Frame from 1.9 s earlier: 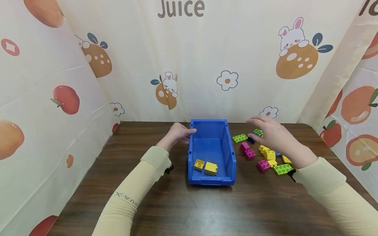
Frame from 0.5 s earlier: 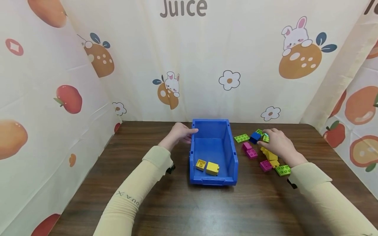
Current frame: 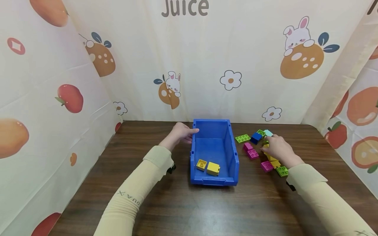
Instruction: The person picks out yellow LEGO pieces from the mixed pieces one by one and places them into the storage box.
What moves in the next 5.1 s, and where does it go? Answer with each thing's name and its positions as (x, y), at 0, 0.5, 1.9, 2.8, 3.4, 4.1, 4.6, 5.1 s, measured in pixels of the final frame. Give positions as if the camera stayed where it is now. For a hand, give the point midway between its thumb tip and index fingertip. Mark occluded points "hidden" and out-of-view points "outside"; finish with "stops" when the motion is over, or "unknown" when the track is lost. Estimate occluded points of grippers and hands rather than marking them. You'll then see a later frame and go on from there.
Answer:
yellow LEGO brick: (266, 149) (265, 149) (265, 145) (259, 136) (252, 133) (241, 132) (232, 137) (224, 139)
right hand: (265, 146) (265, 148) (265, 146) (259, 137) (251, 136) (236, 135) (227, 138) (220, 142)

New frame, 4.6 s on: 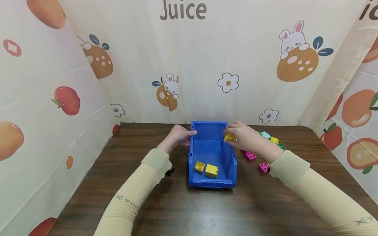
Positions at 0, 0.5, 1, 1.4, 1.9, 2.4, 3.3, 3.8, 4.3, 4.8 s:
yellow LEGO brick: (230, 138) (222, 141) (216, 147) (212, 150) (211, 152) (210, 154) (212, 159) stops
right hand: (225, 140) (218, 143) (211, 150) (209, 152) (209, 155) (206, 157) (207, 160) (207, 157) (212, 149) (220, 140)

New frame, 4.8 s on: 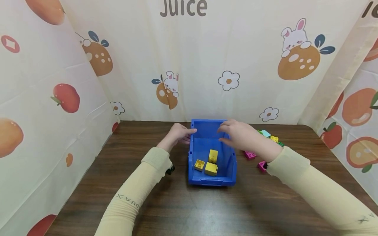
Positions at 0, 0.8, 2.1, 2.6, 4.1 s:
right hand: (220, 139) (249, 132) (268, 153) stops

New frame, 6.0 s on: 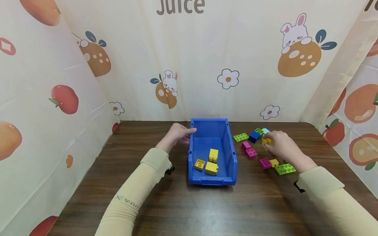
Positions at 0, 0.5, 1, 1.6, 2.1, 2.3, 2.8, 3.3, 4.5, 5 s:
yellow LEGO brick: (266, 142) (262, 137) (256, 132) (244, 130) (233, 134) (229, 137) (221, 141) (216, 147) (213, 154) (213, 153)
right hand: (266, 143) (260, 138) (254, 133) (241, 131) (230, 135) (225, 139) (218, 144) (213, 149) (208, 159) (209, 159)

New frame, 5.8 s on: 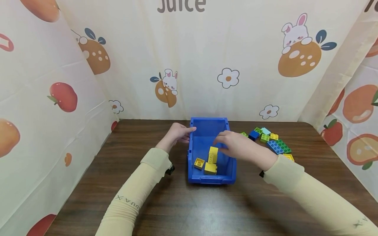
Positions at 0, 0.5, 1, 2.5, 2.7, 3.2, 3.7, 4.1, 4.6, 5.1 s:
flat yellow LEGO piece: (273, 161) (273, 161) (273, 161) (273, 161) (273, 161) (273, 162) (273, 160) (272, 160) (272, 158) (270, 153)
right hand: (217, 150) (230, 141) (248, 134) (270, 162) (269, 165) (269, 163) (270, 164) (270, 163) (270, 162) (268, 157)

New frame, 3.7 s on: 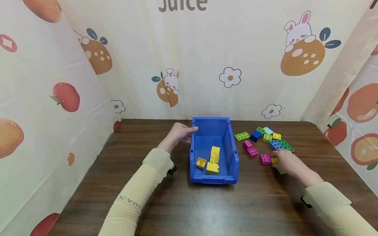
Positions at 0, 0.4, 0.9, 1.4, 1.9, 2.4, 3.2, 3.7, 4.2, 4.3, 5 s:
flat yellow LEGO piece: (275, 160) (275, 160) (275, 158) (273, 153) (265, 148) (257, 141) (238, 134) (224, 137) (212, 145) (210, 147) (203, 158)
right hand: (272, 164) (272, 163) (273, 162) (270, 157) (263, 152) (256, 144) (235, 139) (221, 141) (210, 150) (208, 152) (201, 162)

